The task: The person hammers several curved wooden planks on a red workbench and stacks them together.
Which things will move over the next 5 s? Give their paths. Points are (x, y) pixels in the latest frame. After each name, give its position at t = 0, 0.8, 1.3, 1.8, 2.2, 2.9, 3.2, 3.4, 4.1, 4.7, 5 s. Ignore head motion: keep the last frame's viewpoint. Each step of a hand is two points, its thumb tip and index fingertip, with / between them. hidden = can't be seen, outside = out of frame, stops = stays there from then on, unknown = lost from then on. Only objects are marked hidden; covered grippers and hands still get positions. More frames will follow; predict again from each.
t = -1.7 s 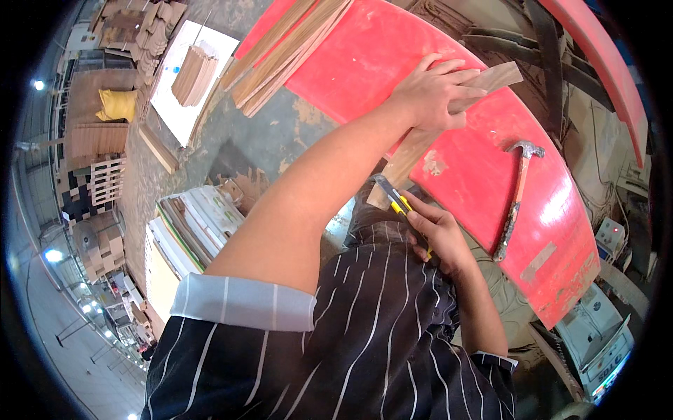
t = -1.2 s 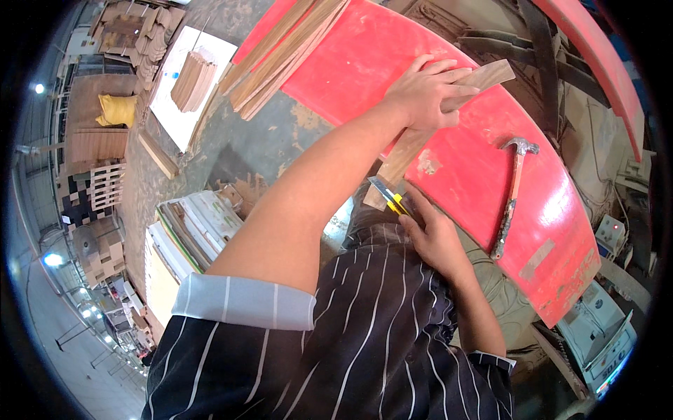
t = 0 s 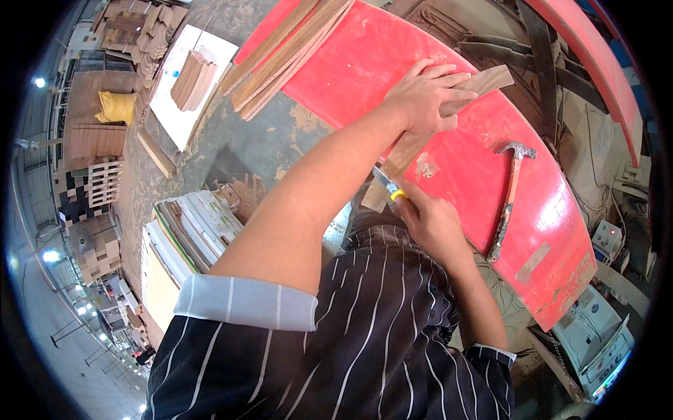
curved wooden plank: (424, 126) (424, 127) (425, 128) (425, 127) (427, 125) (422, 122) (422, 117) (424, 101) (426, 99) (430, 104) (431, 104)
yellow and black utility knife: (405, 204) (413, 201) (413, 204) (408, 207) (410, 209) (524, 241) (529, 245) stops
claw hammer with wooden handle: (509, 198) (509, 198) (509, 198) (509, 198) (509, 198) (509, 198) (508, 198) (509, 197) (461, 180) (451, 167) (471, 147)
left hand: (452, 118)/(474, 96) (455, 118)/(474, 96) (455, 117)/(474, 96) (454, 119)/(474, 96) (453, 120)/(474, 96) (449, 117)/(470, 91) (445, 111)/(463, 88) (453, 91)/(465, 70) (454, 91)/(468, 67) (456, 94)/(472, 71) (453, 91)/(471, 72)
right hand: (402, 206)/(400, 186) (392, 192)/(383, 177) (387, 193)/(378, 180) (384, 197)/(378, 187) (383, 196)/(374, 187) (528, 213)/(535, 206) (491, 207)/(509, 192) (502, 216)/(517, 198) (469, 193)/(464, 170) (466, 177)/(454, 151) (479, 171)/(472, 143)

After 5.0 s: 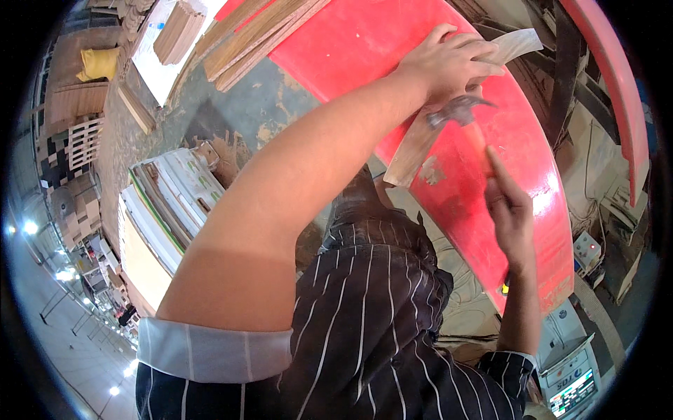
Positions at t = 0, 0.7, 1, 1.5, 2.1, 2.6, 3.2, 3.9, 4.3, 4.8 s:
curved wooden plank: (446, 94) (450, 87) (459, 83) (453, 84) (463, 159) (461, 161) (462, 159) (460, 158) (456, 171) (456, 174)
claw hammer with wooden handle: (487, 163) (487, 246) (473, 268) (446, 295) (444, 289) (435, 285) (430, 279) (443, 295) (426, 269) (429, 284)
left hand: (475, 87)/(500, 72) (473, 93)/(493, 79) (411, 149)/(450, 143) (385, 131)/(434, 138) (456, 224)/(483, 212) (456, 220)/(480, 207) (458, 218)/(480, 206) (452, 194)/(478, 183) (448, 204)/(473, 194) (451, 209)/(475, 197)
right hand: (487, 185)/(486, 152) (468, 247)/(472, 233) (451, 261)/(463, 251) (432, 282)/(446, 273) (433, 278)/(457, 277) (429, 277)/(448, 276) (422, 271)/(443, 271) (421, 285)/(450, 283) (407, 264)/(428, 253) (411, 276)/(432, 266)

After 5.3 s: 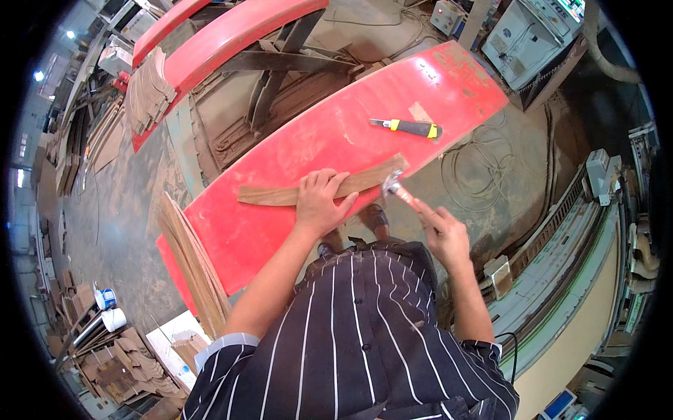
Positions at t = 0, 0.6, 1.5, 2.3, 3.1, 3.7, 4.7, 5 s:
claw hammer with wooden handle: (420, 209) (450, 196) (423, 216) (430, 212) (435, 209) (422, 210) (434, 212) (431, 213)
right hand: (423, 218)/(417, 200) (450, 198)/(452, 182) (417, 209)/(428, 187) (424, 206)/(436, 183) (429, 202)/(439, 181) (413, 207)/(421, 183) (424, 208)/(436, 186) (421, 208)/(432, 185)

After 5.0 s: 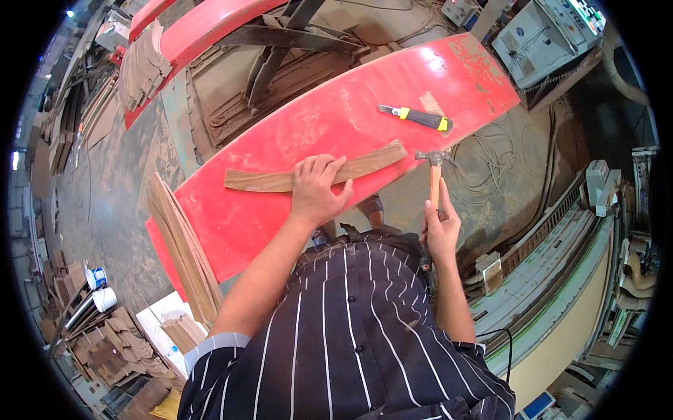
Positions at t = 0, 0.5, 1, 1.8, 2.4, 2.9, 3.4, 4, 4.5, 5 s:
claw hammer with wooden handle: (433, 208) (398, 212) (413, 199) (468, 188) (425, 205) (435, 202) (419, 207) (428, 204) stops
right hand: (424, 202)/(436, 179) (395, 220)/(399, 189) (412, 210)/(407, 185) (465, 177)/(462, 165) (427, 186)/(417, 200) (435, 182)/(425, 196) (417, 188)/(409, 204) (428, 185)/(418, 199) (425, 183)/(415, 197) (421, 181)/(412, 196)

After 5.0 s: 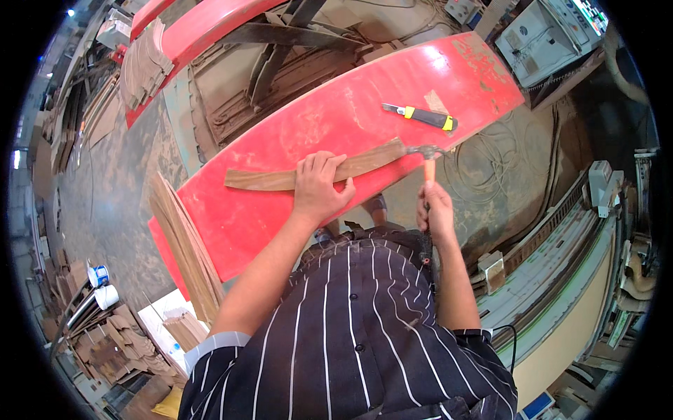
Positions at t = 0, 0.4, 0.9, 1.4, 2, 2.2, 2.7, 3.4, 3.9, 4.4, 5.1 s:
claw hammer with wooden handle: (429, 201) (381, 203) (447, 192) (401, 195) (382, 210) (461, 189) (432, 188) (415, 199) (384, 210) (466, 191) (400, 202)
right hand: (426, 180)/(417, 196) (377, 208)/(379, 194) (439, 198)/(441, 172) (399, 205)/(394, 180) (400, 217)/(390, 191) (452, 192)/(454, 171) (428, 194)/(431, 174) (416, 208)/(418, 188) (388, 222)/(382, 196) (457, 195)/(463, 177) (402, 212)/(396, 185)

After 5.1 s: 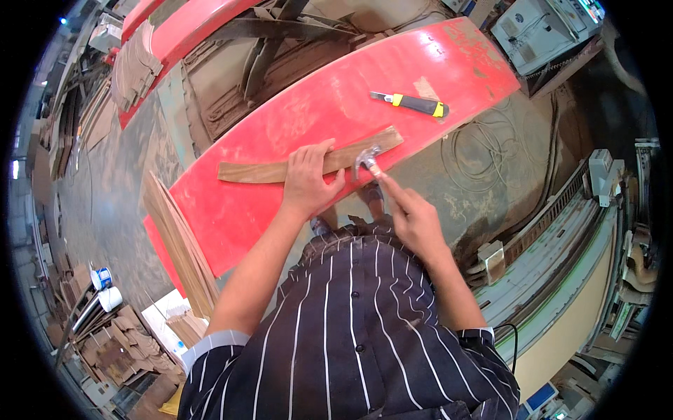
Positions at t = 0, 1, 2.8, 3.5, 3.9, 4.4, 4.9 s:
yellow and black utility knife: (410, 103) (410, 103) (396, 176) (397, 169) (406, 167) (433, 89) (433, 89)
claw hammer with wooden handle: (391, 192) (380, 193) (370, 117) (370, 117) (370, 117) (368, 116) (386, 178)
left hand: (338, 171)/(331, 141) (338, 171)/(329, 141) (340, 171)/(339, 152) (340, 170)/(339, 152) (340, 170)/(339, 152) (341, 169)/(339, 151) (340, 170)/(325, 152)
right hand: (393, 203)/(386, 175) (390, 202)/(384, 175) (395, 194)/(399, 171) (395, 178)/(398, 161) (408, 167)/(405, 153) (376, 128)/(383, 118) (393, 198)/(394, 177)

